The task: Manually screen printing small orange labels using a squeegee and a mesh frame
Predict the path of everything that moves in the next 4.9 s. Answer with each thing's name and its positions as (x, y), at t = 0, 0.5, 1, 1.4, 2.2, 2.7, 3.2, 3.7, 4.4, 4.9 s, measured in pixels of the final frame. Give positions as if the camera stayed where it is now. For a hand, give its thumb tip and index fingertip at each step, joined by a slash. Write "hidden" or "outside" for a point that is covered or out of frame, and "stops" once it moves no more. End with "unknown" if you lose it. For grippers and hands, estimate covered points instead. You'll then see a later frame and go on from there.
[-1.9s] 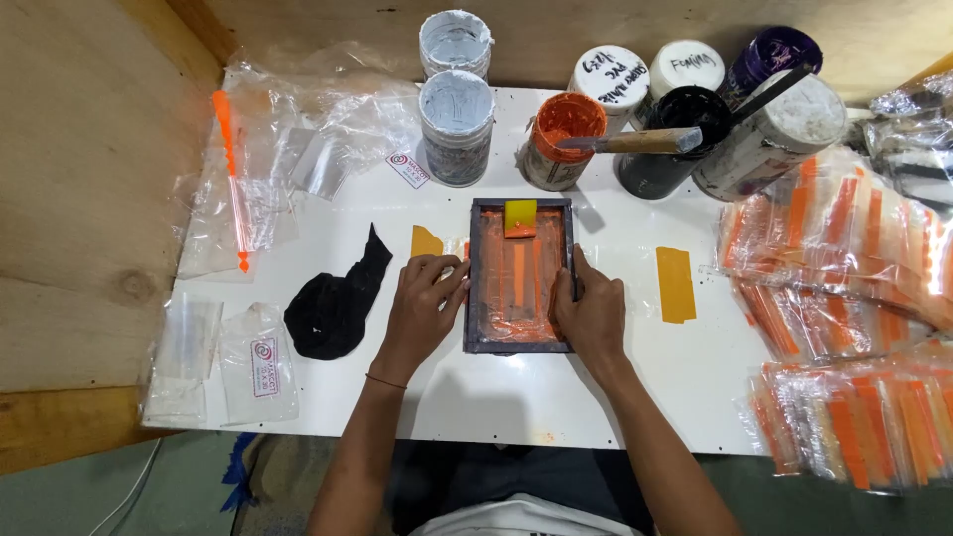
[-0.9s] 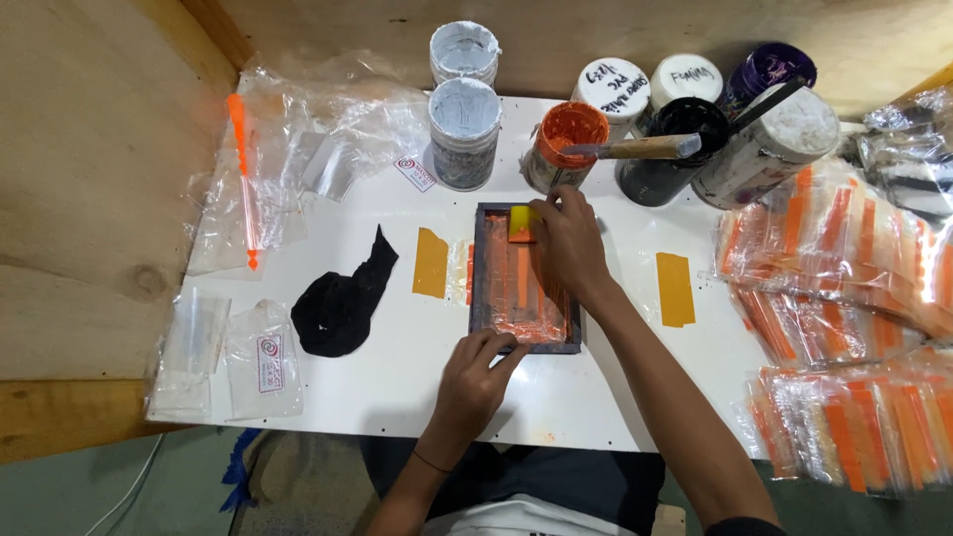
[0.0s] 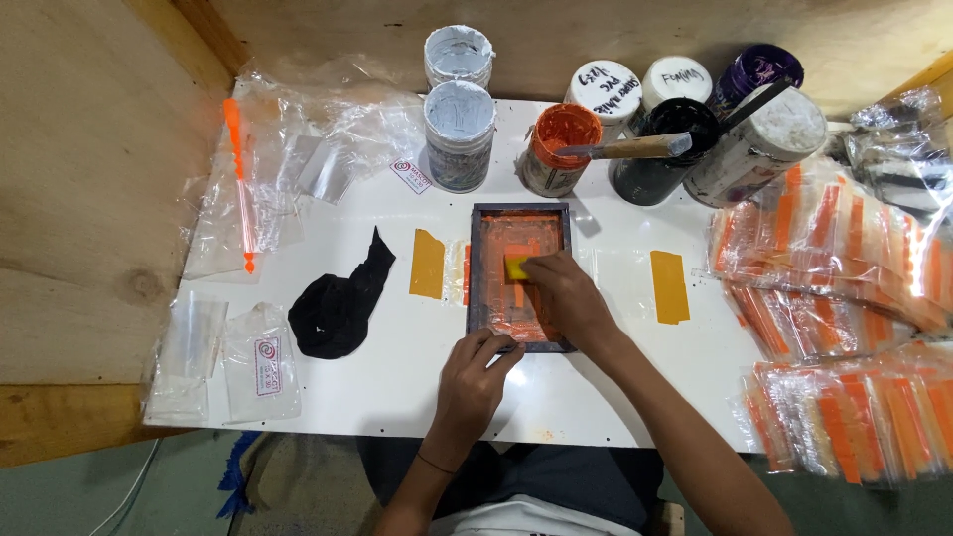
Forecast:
small yellow squeegee: (517, 266) (518, 306) (518, 325) (519, 235) (517, 314) (520, 251) (517, 266) (519, 317) (513, 240) (512, 288)
left hand: (499, 355)/(519, 344) (517, 362)/(517, 342) (515, 359)/(516, 344) (504, 355)/(517, 347) (511, 356)/(519, 354) stops
right hand: (530, 294)/(522, 264) (529, 336)/(524, 304) (535, 339)/(520, 324) (531, 238)/(523, 224) (535, 326)/(521, 316) (532, 258)/(522, 248) (525, 278)/(515, 268) (539, 331)/(525, 321) (529, 241)/(516, 239) (526, 293)/(515, 290)

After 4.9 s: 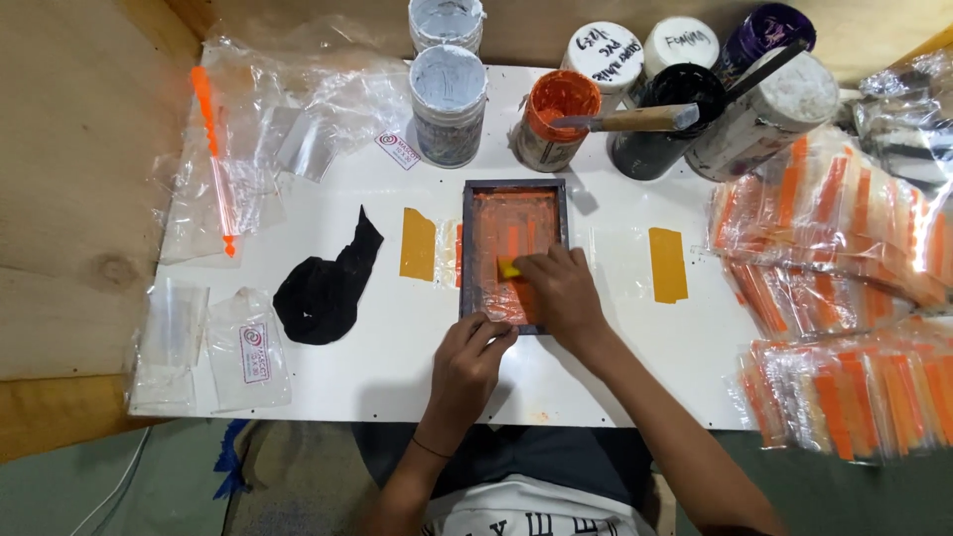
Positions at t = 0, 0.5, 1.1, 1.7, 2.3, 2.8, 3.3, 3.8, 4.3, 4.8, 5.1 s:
small yellow squeegee: (508, 268) (522, 271) (510, 262) (515, 259) (524, 274) (505, 241) (498, 269) (513, 261) (512, 253) (520, 268) (513, 236)
right hand: (522, 273)/(510, 270) (537, 277)/(522, 273) (518, 274)/(511, 264) (534, 263)/(518, 260) (546, 286)/(528, 273) (522, 248)/(506, 242) (507, 279)/(504, 271) (529, 265)/(517, 257) (528, 261)/(517, 254) (533, 274)/(518, 268) (524, 237)/(516, 231)

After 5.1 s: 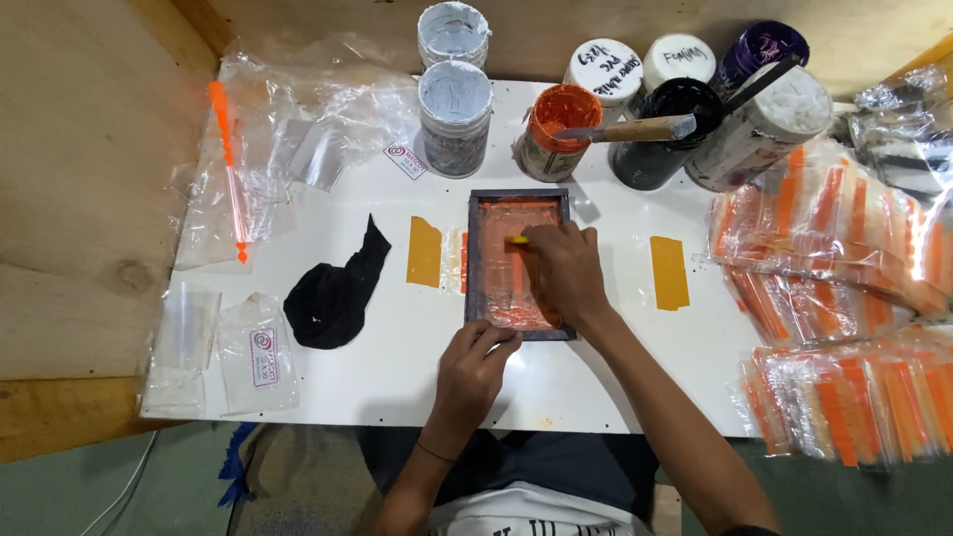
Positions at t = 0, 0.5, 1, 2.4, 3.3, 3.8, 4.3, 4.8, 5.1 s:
small yellow squeegee: (517, 243) (519, 292) (524, 240) (516, 231) (519, 268) (510, 224) (513, 299) (519, 247) (513, 232)
right hand: (527, 244)/(519, 238) (535, 309)/(525, 295) (545, 249)/(536, 251) (525, 237)/(517, 228) (533, 274)/(524, 267) (530, 226)/(514, 218) (528, 309)/(512, 299) (543, 270)/(521, 247) (527, 254)/(513, 227)

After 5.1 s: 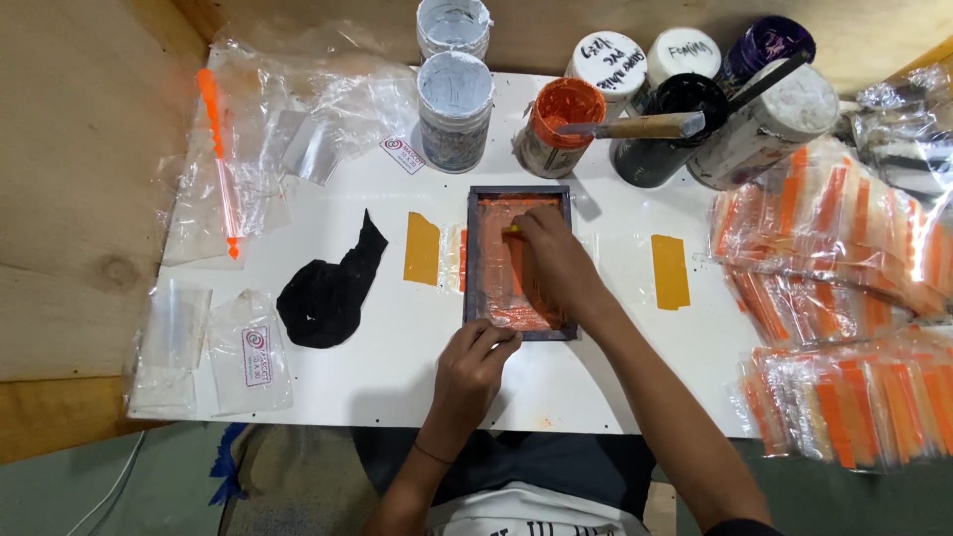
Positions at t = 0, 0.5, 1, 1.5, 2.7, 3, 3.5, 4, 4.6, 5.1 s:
small yellow squeegee: (512, 229) (509, 284) (516, 280) (512, 234) (508, 232) (511, 259) (512, 304) (512, 220) (512, 311) (516, 226)
right hand: (527, 252)/(513, 224) (527, 300)/(508, 281) (529, 287)/(513, 279) (519, 237)/(514, 233) (516, 238)/(508, 231) (518, 272)/(512, 259) (529, 313)/(508, 304) (522, 223)/(512, 220) (529, 316)/(510, 308) (527, 236)/(514, 226)

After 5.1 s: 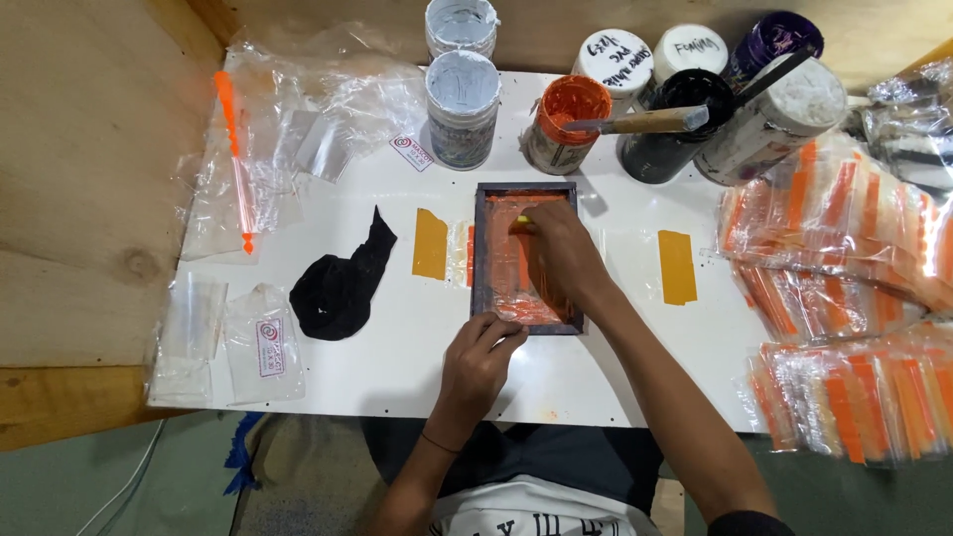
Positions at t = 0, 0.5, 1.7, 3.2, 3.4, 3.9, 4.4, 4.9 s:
small yellow squeegee: (521, 222) (515, 238) (514, 212) (516, 226) (515, 240) (518, 290) (521, 218) (517, 280)
right hand: (532, 231)/(519, 221) (523, 247)/(515, 237) (526, 215)/(515, 210) (525, 231)/(516, 225) (523, 246)/(515, 239) (530, 303)/(519, 290) (536, 223)/(521, 215) (523, 291)/(514, 282)

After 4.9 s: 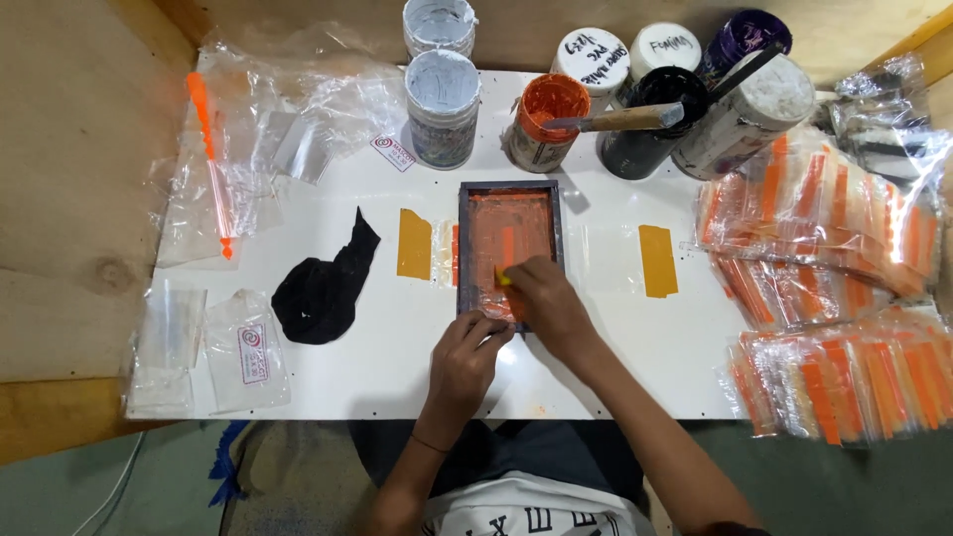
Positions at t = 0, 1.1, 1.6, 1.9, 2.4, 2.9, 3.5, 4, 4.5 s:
small yellow squeegee: (502, 277) (503, 273) (505, 231) (500, 228) (508, 291) (507, 203) (513, 195) stops
left hand: (505, 334)/(510, 336) (504, 334)/(512, 333) (505, 334)/(511, 335) (492, 333)/(510, 327) (496, 335)/(511, 329) (497, 333)/(512, 331) (475, 286)/(480, 283) (468, 237)/(450, 221) (472, 246)/(458, 239)
right hand: (509, 288)/(500, 279) (508, 284)/(501, 274) (516, 235)/(504, 229) (510, 238)/(499, 224) (515, 303)/(500, 292) (517, 197)/(510, 185) (581, 235)/(576, 217) (581, 243)/(573, 227) (571, 248)/(569, 229)

